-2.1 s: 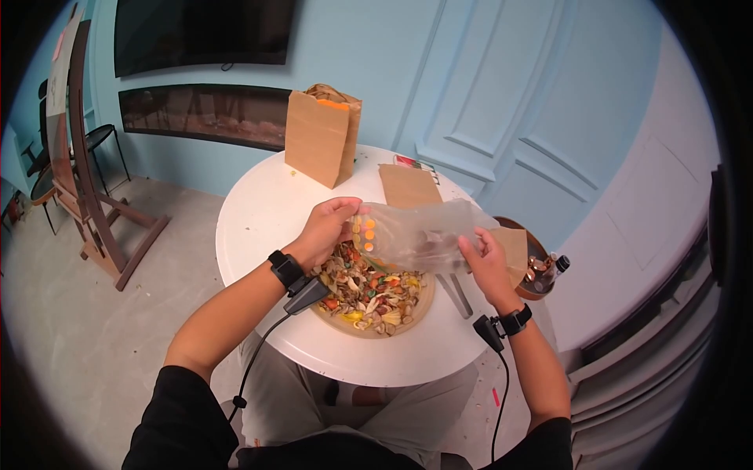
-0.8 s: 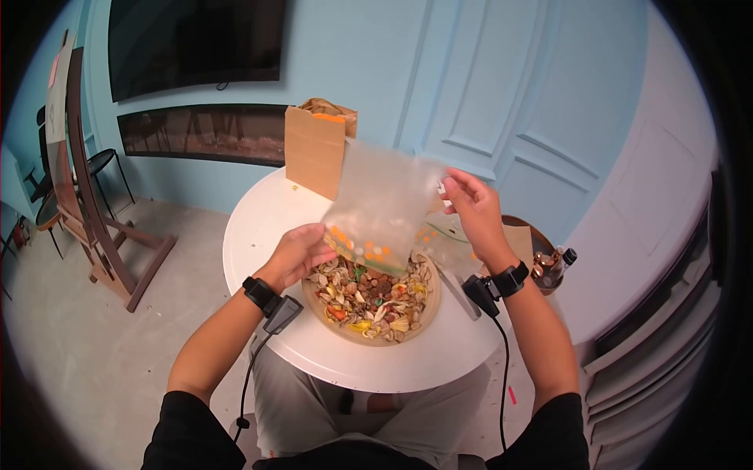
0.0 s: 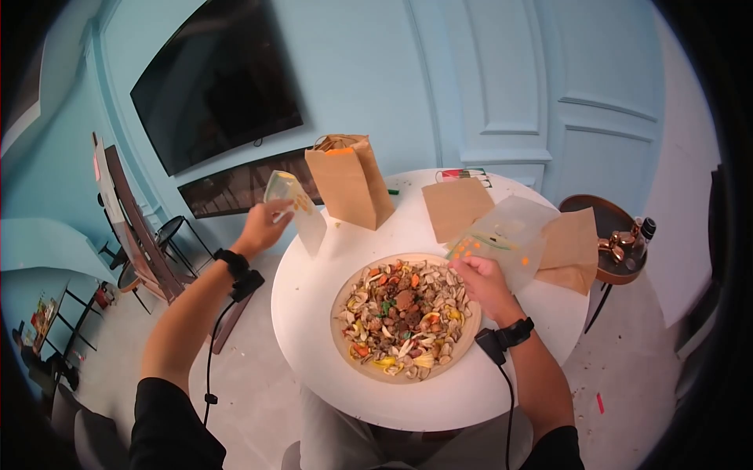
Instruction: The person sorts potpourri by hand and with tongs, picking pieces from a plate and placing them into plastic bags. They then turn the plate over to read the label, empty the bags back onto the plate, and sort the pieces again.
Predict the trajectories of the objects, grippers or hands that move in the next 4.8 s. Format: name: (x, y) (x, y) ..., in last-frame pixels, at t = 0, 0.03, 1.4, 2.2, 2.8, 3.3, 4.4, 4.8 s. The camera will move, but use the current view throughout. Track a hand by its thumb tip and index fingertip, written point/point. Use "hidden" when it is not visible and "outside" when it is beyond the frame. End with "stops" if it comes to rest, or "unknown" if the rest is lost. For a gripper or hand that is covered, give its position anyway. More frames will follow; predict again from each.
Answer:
clear zip bag with orange dots: (299, 211) (303, 210) (358, 231) stops
left hand: (290, 216)/(289, 202) (297, 217)/(295, 204) (393, 294)/(406, 285) (398, 309)/(405, 298) (383, 309)/(382, 300) (390, 304)/(392, 293) (404, 314)/(412, 306) (410, 327)/(420, 312)

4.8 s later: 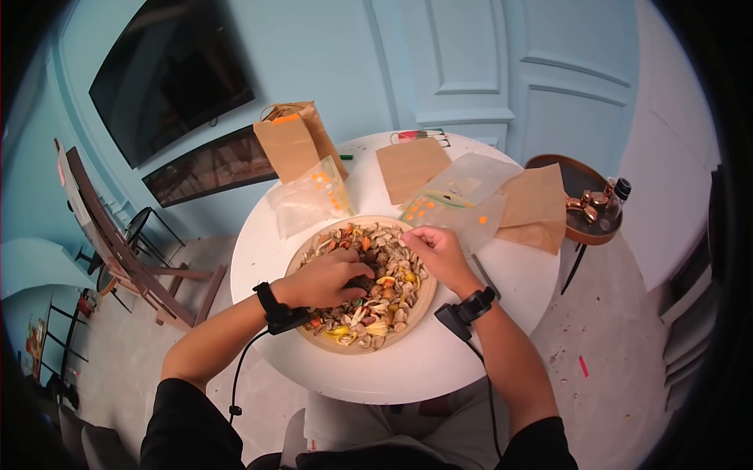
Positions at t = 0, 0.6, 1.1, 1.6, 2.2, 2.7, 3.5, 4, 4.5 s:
metal tongs: (485, 274) (485, 274) (485, 274) (485, 274) (485, 274) (499, 271) (494, 289) (440, 304) (421, 298)
left hand: (361, 293)/(370, 277) (260, 217)/(269, 213) (272, 231)/(283, 234) (288, 230)/(313, 235) (278, 222)/(302, 227) (272, 224)/(289, 227) stops
right hand: (405, 237)/(401, 241) (406, 236)/(403, 241) (416, 232)/(413, 238) (418, 231)/(416, 237) (472, 278)/(490, 262) (495, 276)/(508, 261) (472, 299)/(479, 280) (420, 299)/(418, 289) (396, 297)/(397, 283)

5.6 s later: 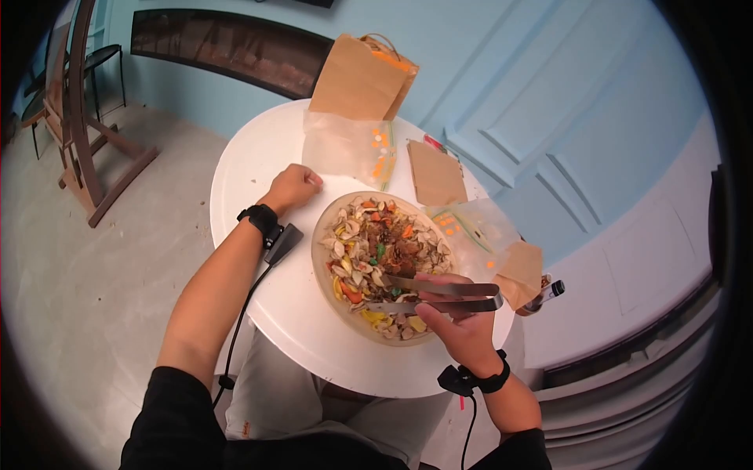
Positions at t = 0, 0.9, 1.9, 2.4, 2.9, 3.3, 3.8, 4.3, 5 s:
metal tongs: (441, 296) (490, 287) (501, 286) (501, 278) (500, 268) (457, 239) (403, 223) (393, 211) (419, 187)
left hand: (319, 192)/(317, 188) (280, 252)/(307, 185) (299, 255)/(286, 226) (301, 237)/(291, 213) (297, 237)/(284, 220) stops
right hand: (417, 312)/(427, 280) (482, 295)/(487, 272) (494, 292)/(498, 272) (492, 284)/(495, 265) (491, 276)/(493, 258) (451, 248)/(450, 233) (397, 247)/(393, 221) (389, 231)/(385, 206) (416, 187)/(417, 177)

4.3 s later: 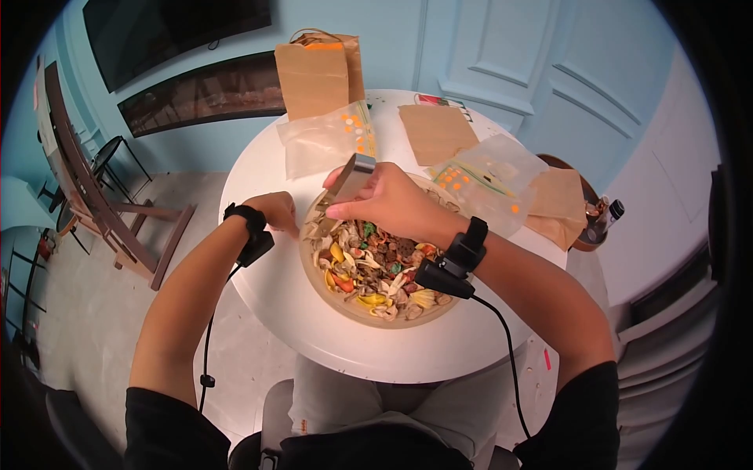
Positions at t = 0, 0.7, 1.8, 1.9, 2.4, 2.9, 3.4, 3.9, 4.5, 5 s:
metal tongs: (344, 192) (384, 154) (430, 150) (449, 150) (482, 169) (482, 192) (485, 198) (477, 195) (455, 207) (467, 216)
right hand: (332, 215)/(329, 191) (372, 157)/(377, 145) (426, 143)/(430, 139) (444, 142)/(448, 140) (476, 161)/(481, 159) (485, 177)/(488, 179) (487, 183)/(489, 185) (479, 182)/(481, 181) (466, 185)/(461, 188) (481, 191)/(471, 193)

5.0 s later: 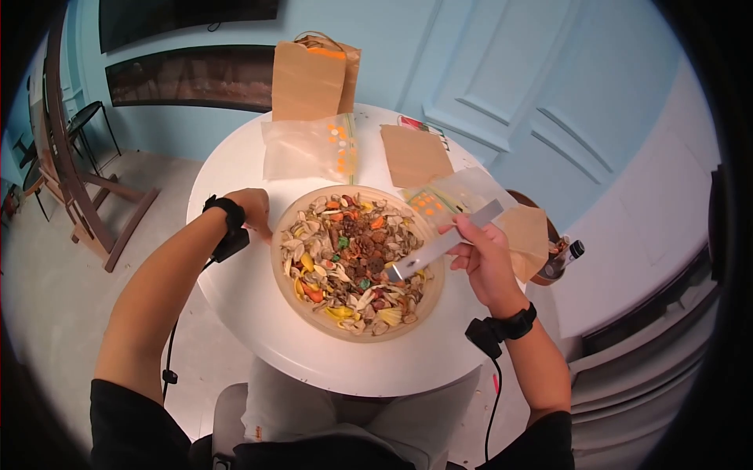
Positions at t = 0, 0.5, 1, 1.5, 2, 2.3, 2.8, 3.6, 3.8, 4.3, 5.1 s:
metal tongs: (445, 242) (444, 267) (446, 277) (439, 273) (468, 275) (463, 280) (454, 286) (369, 250) (373, 238) (466, 225) (480, 305)
right hand: (462, 220)/(450, 221) (459, 241)/(447, 243) (461, 250)/(450, 249) (451, 254)/(442, 247) (463, 274)/(467, 255) (449, 292)/(457, 270) (451, 287)/(455, 266) (352, 268)/(351, 236) (353, 252)/(358, 223) (473, 223)/(485, 207) (482, 319)/(488, 302)

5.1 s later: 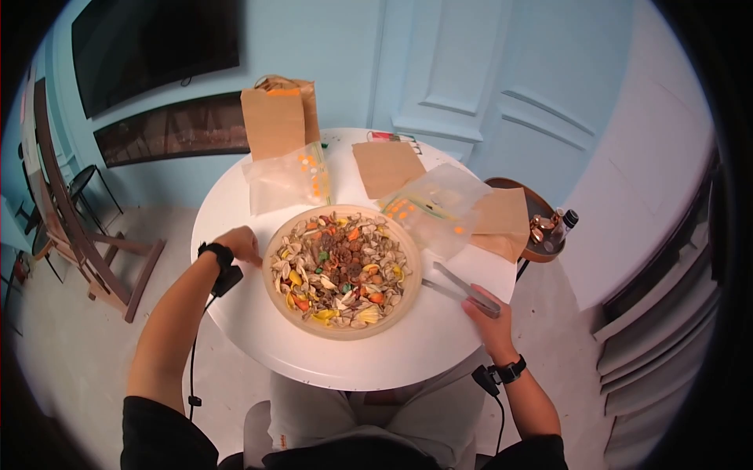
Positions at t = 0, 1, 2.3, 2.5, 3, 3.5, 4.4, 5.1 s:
clear zip bag with orange dots: (288, 180) (288, 180) (237, 187) (228, 219) (240, 272) (248, 276) (244, 300) (228, 244)
metal tongs: (464, 291) (450, 293) stops
left hand: (259, 269)/(250, 258) (256, 260)/(252, 259) (216, 197)/(221, 184) (201, 233)/(206, 213) (249, 307)/(214, 269) (255, 321)/(219, 284) (248, 352)/(254, 335) (227, 283)/(219, 276)
right hand: (466, 304)/(471, 287) (452, 312)/(463, 296) (467, 299)/(469, 296) (467, 301)/(469, 297) (404, 288)/(407, 276) (295, 300)/(315, 313) (281, 309)/(300, 315) (343, 236)/(354, 249)

